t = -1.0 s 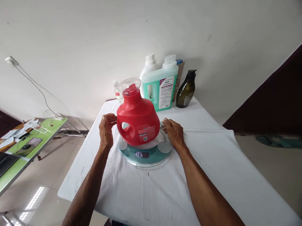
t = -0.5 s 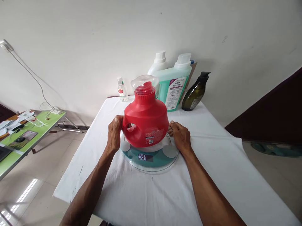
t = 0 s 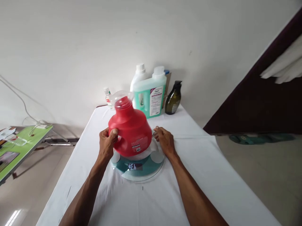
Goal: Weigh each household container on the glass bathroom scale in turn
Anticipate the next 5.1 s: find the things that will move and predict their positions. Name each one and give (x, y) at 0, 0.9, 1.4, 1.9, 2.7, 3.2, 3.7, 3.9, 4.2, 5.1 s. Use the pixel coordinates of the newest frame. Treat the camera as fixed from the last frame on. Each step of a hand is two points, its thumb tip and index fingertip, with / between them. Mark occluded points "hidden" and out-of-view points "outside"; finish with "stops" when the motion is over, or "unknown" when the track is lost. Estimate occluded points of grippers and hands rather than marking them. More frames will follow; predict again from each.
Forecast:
red detergent jug: (130, 129) (171, 101) (172, 105) stops
small clear bottle with white cap: (109, 98) (109, 98) (109, 98) (109, 98) (112, 99) (103, 105) (128, 128) (131, 132) stops
left hand: (117, 127)/(110, 140) (162, 90)/(148, 107) (170, 95)/(159, 109) (154, 107)/(147, 107) (118, 103)/(112, 103) (111, 108)/(107, 108) (137, 135)/(131, 131) (140, 139)/(132, 135) (141, 142)/(132, 131) (106, 133)/(115, 133)
right hand: (157, 125)/(153, 132) (195, 125)/(185, 128) (196, 125)/(185, 130) (166, 132)/(164, 136) unknown

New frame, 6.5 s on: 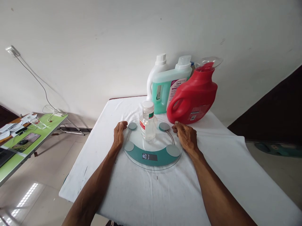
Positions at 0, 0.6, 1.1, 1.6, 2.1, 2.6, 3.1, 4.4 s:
small clear bottle with white cap: (148, 122) (148, 122) (148, 122) (148, 122) (148, 122) (147, 121) (144, 120) (201, 118)
left hand: (121, 121)/(128, 124) (121, 121)/(128, 125) (122, 121)/(128, 125) (123, 121)/(128, 125) (121, 119)/(125, 118) (157, 131)/(144, 115) (157, 124)/(147, 119) (211, 131)/(199, 114)
right hand: (176, 121)/(172, 130) (176, 122)/(171, 130) (176, 122)/(171, 129) (175, 121)/(171, 130) (175, 121)/(171, 130) (175, 120)/(170, 129) (174, 122)/(169, 129) (128, 189)/(136, 190)

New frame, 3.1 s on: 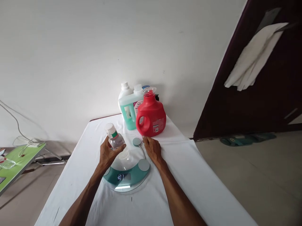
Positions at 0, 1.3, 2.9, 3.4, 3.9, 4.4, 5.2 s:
small clear bottle with white cap: (116, 140) (161, 130) (158, 130) stops
white detergent jug: (124, 94) (124, 94) (121, 99) (90, 117) (106, 137) stops
left hand: (125, 143)/(117, 139) (168, 141)/(159, 128) (120, 98)/(118, 102) (87, 114)/(82, 124) (102, 133)/(95, 144) (87, 136)/(98, 144) (93, 143)/(106, 145)
right hand: (144, 137)/(142, 143) (103, 221)/(111, 219) (153, 146)/(155, 157) (146, 145)/(149, 152) (144, 145)/(148, 155) (143, 145)/(147, 154) (144, 147)/(146, 151)

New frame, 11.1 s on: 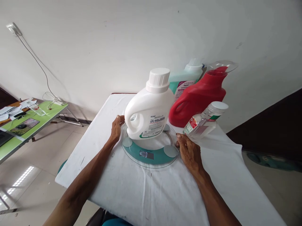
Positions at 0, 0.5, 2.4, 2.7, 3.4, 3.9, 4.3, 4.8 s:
white detergent jug: (149, 110) (149, 112) (116, 82) stops
translucent jug of green liquid: (184, 81) (184, 81) (184, 81) (184, 81) (176, 87) (165, 83) (148, 94) (147, 117)
left hand: (118, 114)/(127, 119) (124, 112)/(133, 124) (108, 74)/(106, 80) (141, 79)/(132, 77) (178, 74)/(165, 87) (163, 70)/(154, 78) (141, 73)/(129, 89) (138, 98)/(127, 111)
right hand: (178, 135)/(176, 142) (179, 134)/(174, 141) (181, 136)/(176, 139) (181, 133)/(174, 138) (185, 133)/(174, 139) (185, 131)/(174, 137) (182, 131)/(178, 142) (182, 133)/(177, 142)

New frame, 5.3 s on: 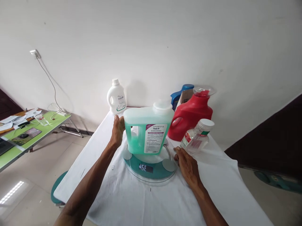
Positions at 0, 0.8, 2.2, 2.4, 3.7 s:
left hand: (116, 114)/(128, 125) (120, 126)/(122, 134) (122, 128)/(122, 135) stops

